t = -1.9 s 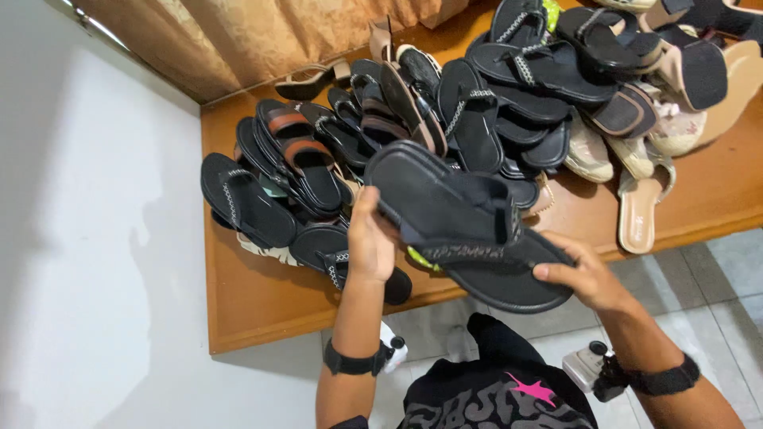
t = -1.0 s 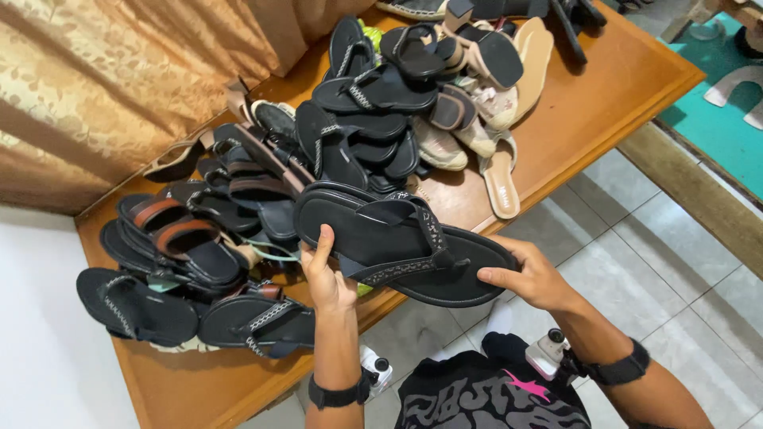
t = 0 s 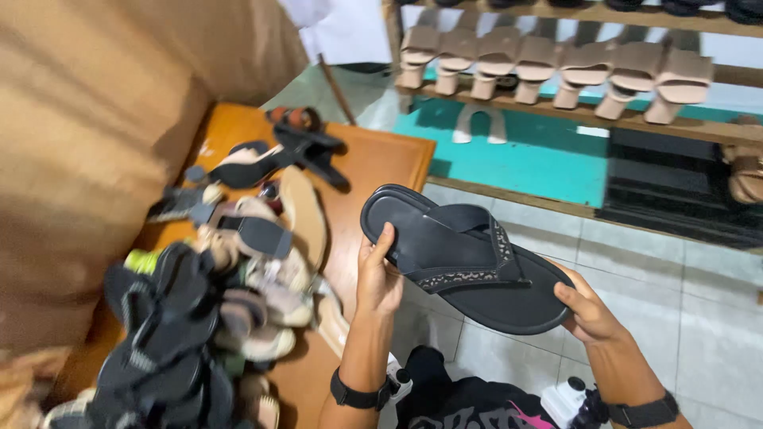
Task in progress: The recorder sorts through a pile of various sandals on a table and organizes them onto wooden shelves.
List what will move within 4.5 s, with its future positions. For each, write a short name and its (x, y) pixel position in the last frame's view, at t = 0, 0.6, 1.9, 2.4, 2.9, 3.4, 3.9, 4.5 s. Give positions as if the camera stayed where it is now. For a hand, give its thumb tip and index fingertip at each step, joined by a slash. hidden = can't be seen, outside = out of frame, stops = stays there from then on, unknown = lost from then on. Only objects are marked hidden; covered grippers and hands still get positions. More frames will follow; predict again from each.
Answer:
black flip-flop pair with patterned straps: (465, 262) (659, 203) hidden hidden hidden hidden hidden hidden
left hand: (387, 228)/(390, 214) (589, 164)/(599, 138) unknown
right hand: (556, 289)/(525, 263) (697, 294)/(685, 266) unknown

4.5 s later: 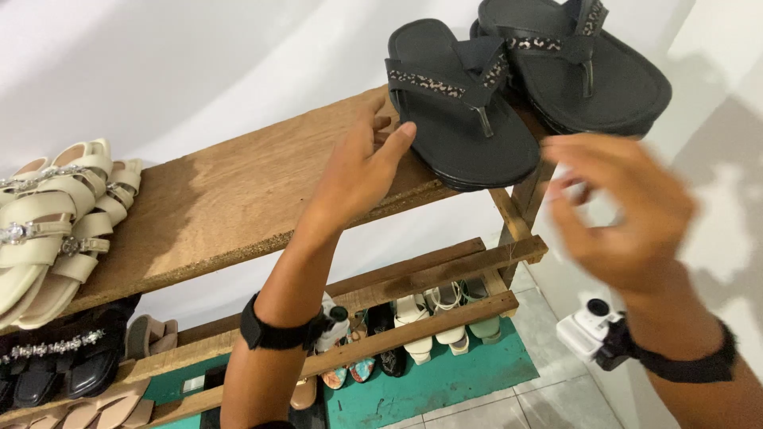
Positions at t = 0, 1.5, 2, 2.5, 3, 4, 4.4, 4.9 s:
black flip-flop pair with patterned straps: (459, 107) (470, 98) (448, 130) hidden hidden hidden hidden hidden
black flip-flop pair with patterned straps: (575, 62) (593, 74) (541, 110) hidden hidden hidden hidden hidden
left hand: (407, 123)/(377, 99) (440, 116)/(414, 89) (359, 179)/(350, 148) outside outside outside outside outside
right hand: (557, 177)/(554, 156) (615, 65)/(604, 40) unknown

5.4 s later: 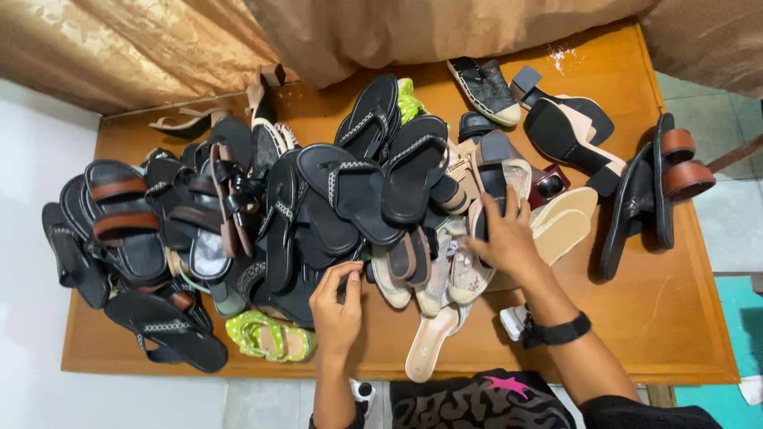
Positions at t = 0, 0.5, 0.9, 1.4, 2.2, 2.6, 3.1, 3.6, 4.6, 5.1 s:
pink heeled mule with grey insole: (495, 191) (476, 176) (354, 197) (335, 165) (351, 174) (380, 212) (403, 290) (350, 346) (312, 328) (303, 397)
pink heeled mule with yellow insole sticker: (570, 141) (570, 141) (570, 141) (493, 107) (504, 102) (500, 129) (434, 240) (414, 310) (328, 267) (360, 328)
left hand: (352, 272)/(355, 265) (365, 213)/(371, 208) (349, 181)/(375, 175) (328, 146)/(345, 153) (332, 135)/(367, 151) (351, 160)/(396, 182) (375, 219)/(411, 215) (353, 281)/(392, 257) (282, 294)/(320, 278) (286, 356)/(342, 318)
right hand: (467, 240)/(486, 193) (483, 213)/(487, 166) (392, 209)/(379, 187) (480, 80)/(493, 75) (498, 109)/(499, 88) (486, 143)/(475, 114) (461, 272)/(429, 252) (429, 299)/(362, 270) (263, 343)/(298, 314) (301, 413)/(350, 402)

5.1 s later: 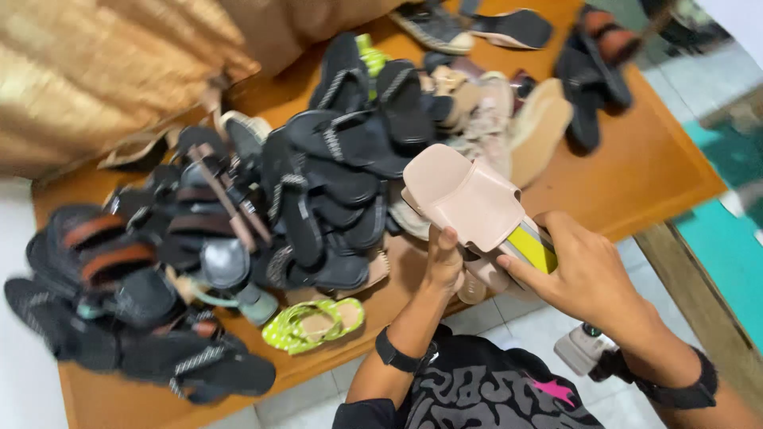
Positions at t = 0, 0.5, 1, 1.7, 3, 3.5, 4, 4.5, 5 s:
pink heeled mule with grey insole: (483, 267) (757, 364) outside outside outside outside outside outside outside
pink heeled mule with yellow insole sticker: (479, 212) outside outside outside outside outside outside outside outside
left hand: (453, 233)/(467, 202) (760, 300)/outside outside outside outside outside outside outside outside
right hand: (504, 263)/(541, 234) outside outside outside outside outside outside outside outside

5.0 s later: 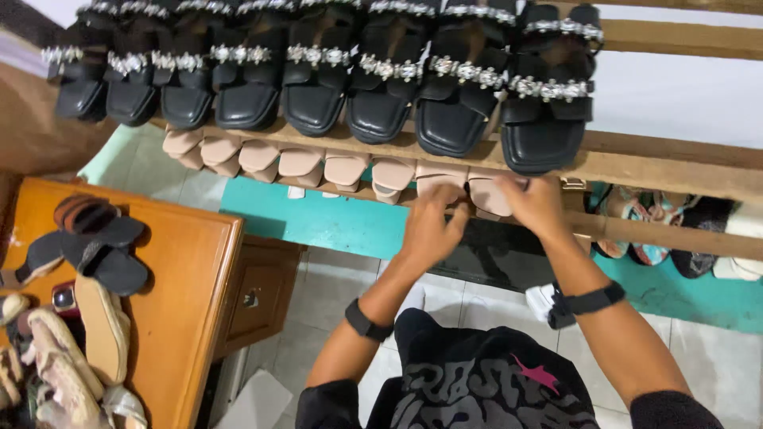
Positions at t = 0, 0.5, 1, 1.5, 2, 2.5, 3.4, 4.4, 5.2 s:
pink heeled mule with yellow insole sticker: (494, 189) (497, 188) (502, 193) (503, 192) (515, 192) (515, 192) hidden hidden hidden
left hand: (463, 209)/(459, 192) (461, 186)/(448, 162) (425, 179)/(408, 168) (428, 183)/(410, 166) (433, 198)/(414, 172) (428, 234)/(407, 198) outside outside outside
right hand: (496, 181)/(508, 174) (482, 186)/(493, 182) (502, 186)/(510, 180) (501, 188)/(507, 184) (490, 205)/(500, 180) (498, 210)/(509, 180) outside outside outside

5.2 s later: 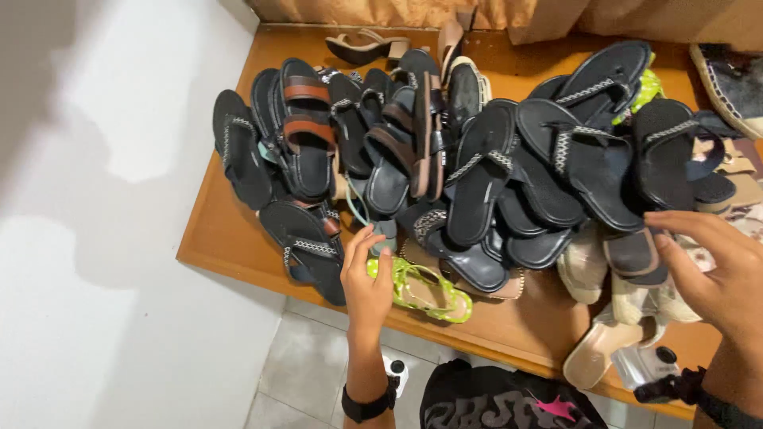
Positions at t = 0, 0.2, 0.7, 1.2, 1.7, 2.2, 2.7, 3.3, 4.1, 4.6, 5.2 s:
pink heeled mule with grey insole: (451, 42) (451, 42) (451, 42) (451, 42) outside outside (490, 92) (505, 250) (471, 219) (448, 240) (491, 229)
pink heeled mule with black sole: outside outside outside outside outside outside outside outside (712, 97) (759, 106) outside
left hand: (385, 247)/(382, 234) (359, 237)/(357, 227) (290, 212)/(293, 205) (288, 188)/(290, 183) (270, 228)/(275, 222) (288, 250)/(291, 244) (301, 248)/(318, 245) (509, 265)/(513, 230) (503, 222)/(496, 200) (483, 241)/(473, 216) (515, 240)/(521, 203)
right hand: (660, 234)/(658, 216) (618, 236)/(610, 213) (553, 96)/(540, 88) outside outside (493, 4)/outside (514, 71)/(499, 61) (553, 268)/(539, 221) (716, 102)/(710, 104) (701, 76)/(725, 59) outside

